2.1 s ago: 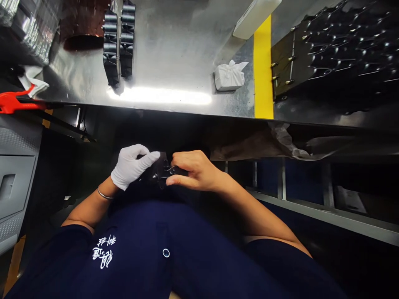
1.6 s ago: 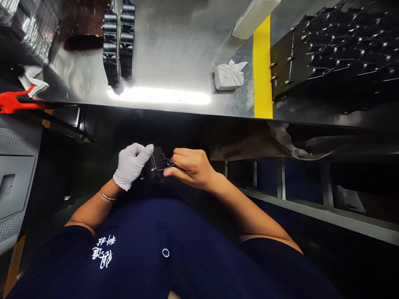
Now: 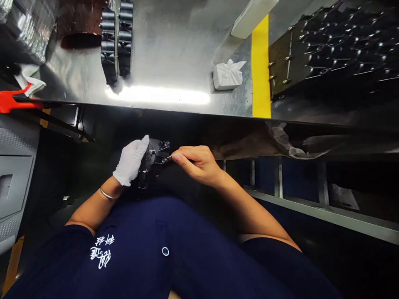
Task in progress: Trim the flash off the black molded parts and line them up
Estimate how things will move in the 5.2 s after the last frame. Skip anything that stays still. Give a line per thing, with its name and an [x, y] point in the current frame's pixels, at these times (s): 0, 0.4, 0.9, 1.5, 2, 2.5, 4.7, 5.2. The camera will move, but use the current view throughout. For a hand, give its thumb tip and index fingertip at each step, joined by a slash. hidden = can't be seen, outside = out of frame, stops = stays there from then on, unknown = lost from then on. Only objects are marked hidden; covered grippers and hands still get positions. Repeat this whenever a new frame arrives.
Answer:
black molded plastic part: [153, 161] [157, 158] [159, 159] [169, 69] [140, 33] stops
black molded plastic part: [286, 61] [286, 61] [286, 61] [286, 61] [286, 61] [286, 54] hidden [156, 129]
slim trimming knife: [170, 158] [170, 156] [176, 162] [195, 88] [210, 29] hidden [220, 107] [214, 112]
white cloth-wrapped pad: [227, 76] [227, 76] [227, 76] [227, 76] [227, 76] [227, 76] [163, 102] [160, 116]
left hand: [150, 135]/[147, 153] [153, 136]/[143, 153] [154, 139]/[146, 152] [143, 100]/[135, 93] [129, 126]/[130, 125] [189, 114]/[183, 108] unknown
right hand: [171, 155]/[170, 163] [171, 158]/[177, 169] [170, 181]/[178, 170] [165, 92]/[180, 75] [200, 34]/[203, 30] [296, 65]/[324, 51] [161, 131]/[152, 113] [164, 133]/[156, 118]

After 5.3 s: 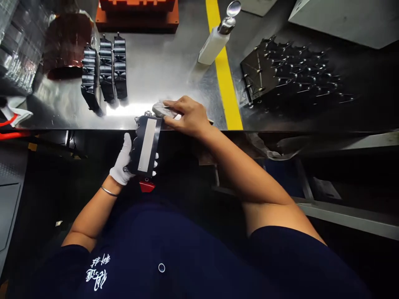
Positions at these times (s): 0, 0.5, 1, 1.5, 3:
slim trimming knife: [209, 121] [187, 123] [169, 125] [170, 124] [171, 139]
white cloth-wrapped pad: [164, 110] [193, 97] stops
left hand: [125, 134]/[154, 145] [141, 145]/[142, 140] [147, 152]/[144, 142] stops
right hand: [163, 124]/[162, 110] [194, 100]/[192, 97] [162, 124]/[166, 127] [162, 123]/[166, 127] [163, 140]/[168, 144]

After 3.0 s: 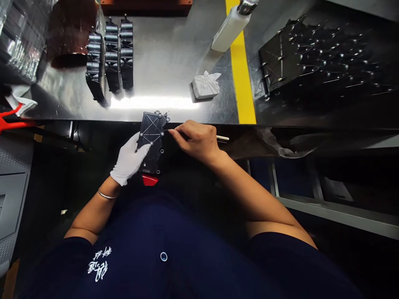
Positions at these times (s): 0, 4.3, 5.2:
slim trimming knife: [178, 131] [158, 158] [157, 175]
right hand: [170, 132]/[175, 136] [155, 162]/[155, 160] [156, 177]/[153, 175]

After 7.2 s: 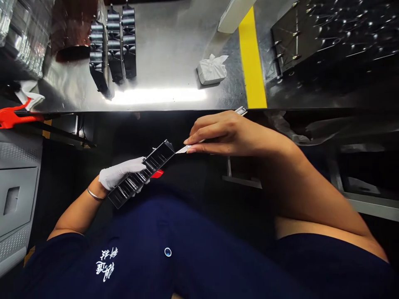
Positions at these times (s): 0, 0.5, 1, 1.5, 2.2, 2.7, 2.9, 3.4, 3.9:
black molded plastic part: [142, 174] [143, 176] [150, 167] [151, 145] [155, 154] [154, 151] [153, 154] [160, 164] [155, 163]
slim trimming knife: [187, 149] [178, 142] [170, 130] [182, 137] [183, 152] [186, 147] [180, 144] [184, 151] [178, 158]
left hand: [146, 163]/[156, 168] [148, 167]/[159, 175] [160, 160]/[156, 158] [155, 160]/[138, 137] [156, 171]/[145, 143] [154, 163]/[139, 142] [149, 162]/[144, 145] [148, 168]/[155, 155] [147, 166]/[152, 154]
right hand: [189, 152]/[185, 150] [177, 148]/[174, 144] [172, 133]/[166, 138] [172, 144]/[178, 142] [170, 166]/[190, 157] [179, 152]/[183, 154] [183, 144]/[185, 152] [181, 152]/[188, 160] [172, 182]/[180, 158]

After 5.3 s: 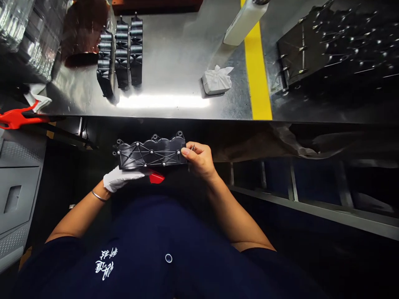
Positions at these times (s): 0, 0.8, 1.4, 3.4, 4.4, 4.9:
black molded plastic part: [150, 154] [144, 155] [141, 154] [160, 145] [136, 152] [139, 155]
slim trimming knife: [192, 149] [170, 147] [168, 148] [207, 144] [169, 158] [167, 159]
left hand: [144, 170]/[150, 154] [145, 153]/[154, 153] [143, 156]/[148, 149] [141, 165]/[143, 155] [140, 159]/[142, 149] [144, 156]/[147, 150]
right hand: [177, 147]/[185, 157] [172, 146]/[170, 148] [168, 150]/[167, 153] [181, 158]/[182, 142] [164, 165]/[165, 159] [159, 170]/[171, 164]

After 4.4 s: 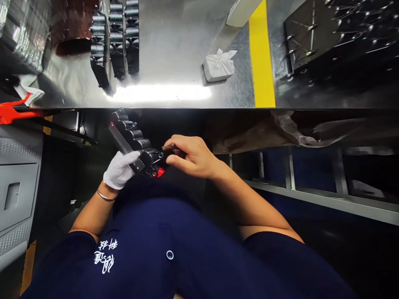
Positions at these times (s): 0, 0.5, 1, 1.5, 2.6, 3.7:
black molded plastic part: [135, 145] [138, 147] [143, 153] [148, 158] [137, 144] [136, 145]
slim trimming knife: [170, 149] [167, 151] [165, 143] [170, 154] [168, 146] [164, 143]
left hand: [139, 152]/[141, 142] [143, 149]/[146, 142] [136, 147]/[142, 140] [140, 150]/[148, 143] [127, 145]/[133, 133] [132, 145]/[138, 131]
right hand: [164, 156]/[165, 151] [159, 162]/[171, 155] [166, 141]/[172, 142] [171, 158]/[181, 162] [166, 138]/[158, 143] [165, 144]/[159, 149]

